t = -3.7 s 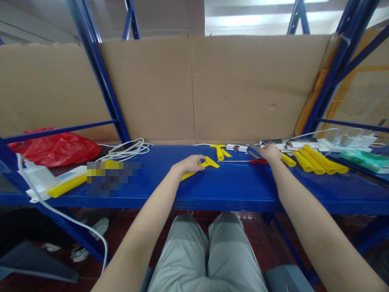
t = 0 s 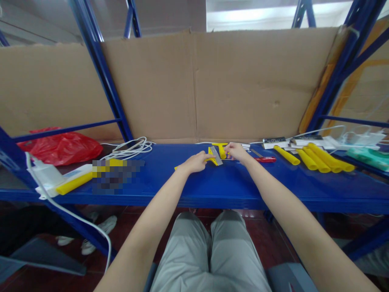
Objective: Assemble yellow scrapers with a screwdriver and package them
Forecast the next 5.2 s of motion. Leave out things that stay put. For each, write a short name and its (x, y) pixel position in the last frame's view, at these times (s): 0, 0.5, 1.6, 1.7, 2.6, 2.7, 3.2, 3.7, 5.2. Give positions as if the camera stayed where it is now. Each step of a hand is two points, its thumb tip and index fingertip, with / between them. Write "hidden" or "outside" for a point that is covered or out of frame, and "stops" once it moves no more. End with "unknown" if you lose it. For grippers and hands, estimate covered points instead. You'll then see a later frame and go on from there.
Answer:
yellow plastic clamp plate: (228, 151) (228, 151) (228, 150) (228, 150) (222, 150) (221, 153) (220, 155) (216, 156) (215, 157)
right hand: (226, 150)/(224, 151) (233, 153)/(229, 152) (232, 154)/(228, 151) (232, 151)/(229, 148) (221, 145)/(219, 146) (220, 148)/(216, 146) (219, 150)/(217, 147) (218, 152)/(213, 154) (218, 155)/(211, 154)

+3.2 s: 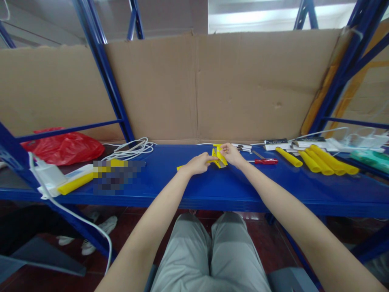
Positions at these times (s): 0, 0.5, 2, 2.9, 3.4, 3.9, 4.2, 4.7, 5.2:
right hand: (220, 151)/(218, 148) (219, 153)/(214, 155) (220, 156)/(212, 155) (222, 155)/(216, 153) (222, 156)/(217, 156) (221, 156)/(217, 156) (220, 157)/(218, 157) (248, 147)/(246, 143) (244, 155)/(238, 147)

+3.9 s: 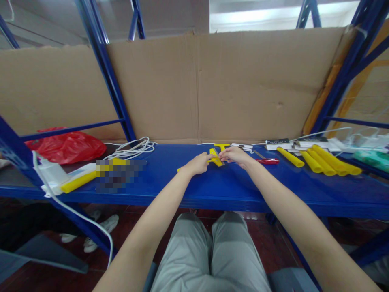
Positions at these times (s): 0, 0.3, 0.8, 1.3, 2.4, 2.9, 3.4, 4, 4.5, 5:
right hand: (222, 156)/(218, 156) (220, 156)/(219, 156) (250, 147)/(247, 143) (245, 154)/(239, 147) (243, 156)/(241, 156) (240, 156)/(241, 157) (239, 157)/(241, 157) (238, 153)/(236, 155) (227, 151)/(224, 152) (243, 153)/(242, 154)

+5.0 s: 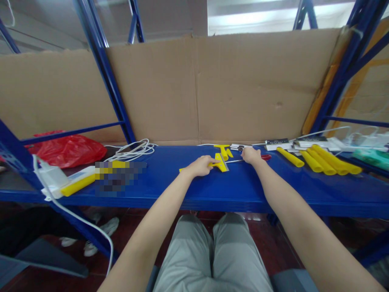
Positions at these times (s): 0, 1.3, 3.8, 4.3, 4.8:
right hand: (243, 154)/(242, 155) (254, 151)/(256, 154) unknown

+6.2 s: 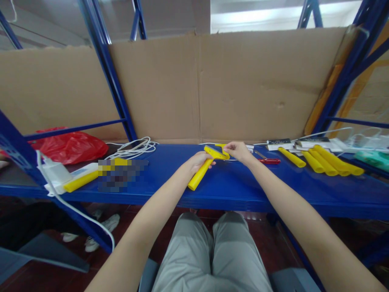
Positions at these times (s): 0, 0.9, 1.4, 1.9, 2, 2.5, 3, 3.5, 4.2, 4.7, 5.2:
yellow plastic clamp plate: (215, 152) (211, 154) (211, 155) (212, 155) (212, 155) (211, 152) (211, 152) (211, 152) (211, 151) (211, 152) (205, 149)
left hand: (213, 158)/(215, 154) (212, 159)/(215, 155) (211, 161)/(215, 157) (211, 161)/(216, 157) (211, 161)/(216, 157) (211, 157)/(215, 152) (213, 158)/(216, 152) (212, 159)/(216, 152) (213, 157)/(215, 152) (211, 157)/(214, 153) (207, 155)/(208, 149)
right hand: (222, 149)/(223, 150) (220, 155)/(218, 156) (219, 156)/(217, 158) (219, 156)/(219, 158) (219, 155)/(218, 158) (218, 150)/(219, 153) (217, 151)/(220, 154) (217, 152)/(220, 151) (217, 153)/(219, 149) (228, 141)/(230, 139) (254, 153)/(253, 152)

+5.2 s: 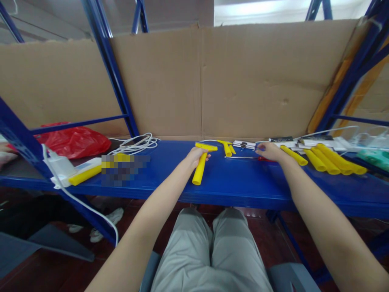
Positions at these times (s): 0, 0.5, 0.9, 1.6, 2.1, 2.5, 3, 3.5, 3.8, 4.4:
red-handled screwdriver: (256, 158) (258, 158) (257, 160) (252, 150) (248, 149) (248, 150) (247, 149) (242, 149) (238, 153) (239, 153)
left hand: (208, 151)/(209, 146) (208, 151)/(209, 146) (207, 152)/(208, 147) (207, 155)/(208, 150) (208, 155)/(210, 152) (209, 156)/(211, 152) (210, 157)/(211, 151) (207, 156)/(206, 150) (203, 155)/(202, 149) (202, 155)/(201, 149)
right hand: (255, 151)/(254, 149) (260, 160)/(260, 160) (256, 162)/(258, 161) (253, 152)/(254, 151) (250, 152)/(250, 150) (250, 152)/(250, 151) (249, 151)/(249, 150) (245, 151)/(245, 149) (240, 155)/(240, 154) (241, 154)/(240, 153)

